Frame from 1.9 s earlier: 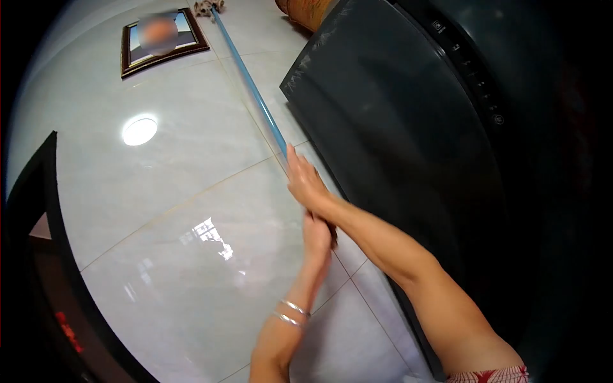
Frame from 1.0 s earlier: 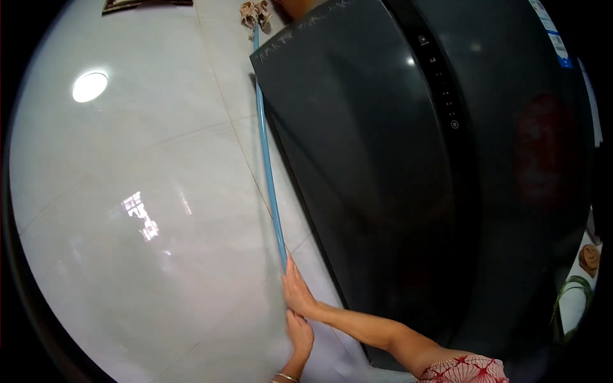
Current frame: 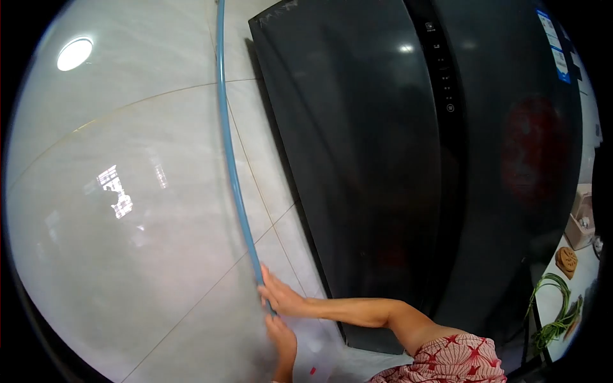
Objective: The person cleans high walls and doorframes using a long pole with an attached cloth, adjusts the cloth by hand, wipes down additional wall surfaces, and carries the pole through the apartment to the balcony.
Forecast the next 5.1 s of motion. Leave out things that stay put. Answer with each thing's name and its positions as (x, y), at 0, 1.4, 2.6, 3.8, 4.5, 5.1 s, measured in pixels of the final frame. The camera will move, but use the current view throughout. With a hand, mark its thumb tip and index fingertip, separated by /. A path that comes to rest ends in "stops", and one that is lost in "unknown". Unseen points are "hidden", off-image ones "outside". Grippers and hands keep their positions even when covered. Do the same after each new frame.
long blue pole with attached cloth: (231, 165) (188, 333) (189, 188) (46, 272) hidden hidden
left hand: (275, 316)/(272, 311) outside outside outside outside unknown
right hand: (262, 286)/(261, 262) (135, 331)/(147, 333) (179, 223)/(189, 228) (61, 328)/(73, 321) unknown

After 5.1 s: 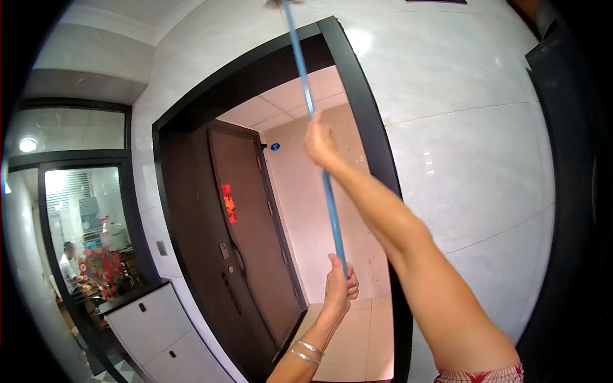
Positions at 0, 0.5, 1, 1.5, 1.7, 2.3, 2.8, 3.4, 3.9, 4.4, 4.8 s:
long blue pole with attached cloth: (312, 115) (251, 192) (393, 164) (483, 188) (504, 205) (506, 204) (469, 199) (448, 260) (462, 200) (472, 231) (498, 174)
left hand: (333, 255)/(349, 275) (323, 308)/(344, 323) (433, 298)/(445, 314) (499, 334)/(501, 345) (502, 352)/(501, 357) (509, 165)/(494, 150) (456, 155)/(443, 149) (459, 250)/(449, 241) (447, 152)/(436, 143) (489, 226)/(480, 215) (482, 123)/(474, 116)
right hand: (312, 128)/(322, 114) (266, 217)/(268, 194) (398, 189)/(400, 168) (505, 238)/(507, 223) (524, 264)/(527, 250) (519, 302)/(526, 283) (491, 293)/(494, 275) (482, 353)/(482, 345) (484, 289)/(485, 289) (493, 339)/(493, 341) (510, 260)/(511, 263)

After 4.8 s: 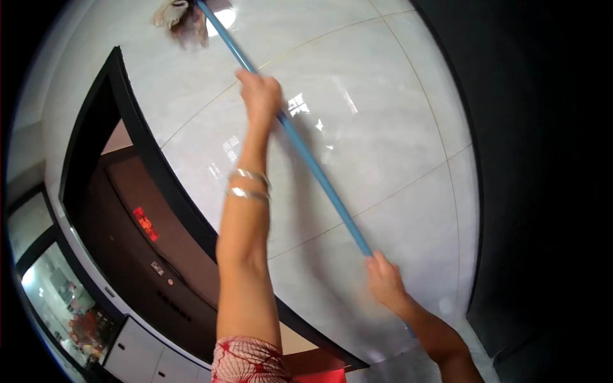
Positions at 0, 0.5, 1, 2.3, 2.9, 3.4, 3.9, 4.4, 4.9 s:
long blue pole with attached cloth: (305, 153) (339, 255) (356, 148) (445, 176) (422, 102) (425, 165) (436, 343) hidden hidden
left hand: (265, 83)/(252, 79) (357, 261)/(340, 250) (327, 69)/(314, 64) (447, 135)/(431, 118) (402, 44)/(381, 34) (437, 153)/(428, 145) (440, 361)/(448, 348) unknown
right hand: (367, 267)/(372, 269) (411, 357)/(413, 354) (392, 264)/(395, 266) (448, 288)/(443, 296) (440, 190)/(439, 205) (446, 253)/(445, 260) (419, 374)/(425, 376) unknown

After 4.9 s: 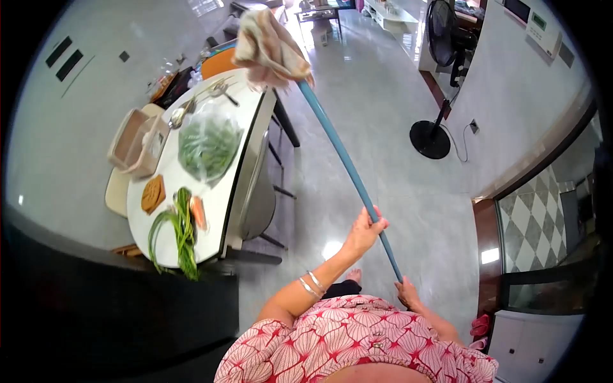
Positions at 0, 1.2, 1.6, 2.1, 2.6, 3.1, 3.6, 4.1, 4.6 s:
long blue pole with attached cloth: (362, 191) (376, 45) (373, 23) (346, 8) (364, 0) outside outside outside outside
left hand: (383, 221)/(379, 213) (378, 39)/(378, 41) (370, 16)/(371, 18) (352, 1)/(352, 2) outside outside outside outside outside
right hand: (397, 284)/(401, 283) (387, 96)/(389, 98) (373, 65)/(374, 67) (363, 34)/(365, 36) (370, 21)/(371, 23) (361, 4)/(361, 6) outside outside outside

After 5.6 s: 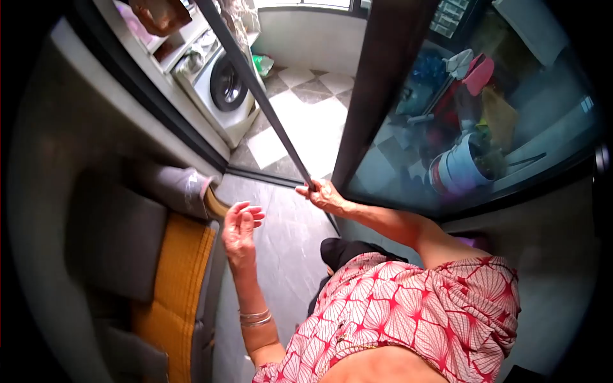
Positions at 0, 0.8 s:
long blue pole with attached cloth: (285, 142) (228, 39)
left hand: (247, 213)/(248, 203) outside
right hand: (300, 190)/(307, 192) (255, 76)/(263, 76)

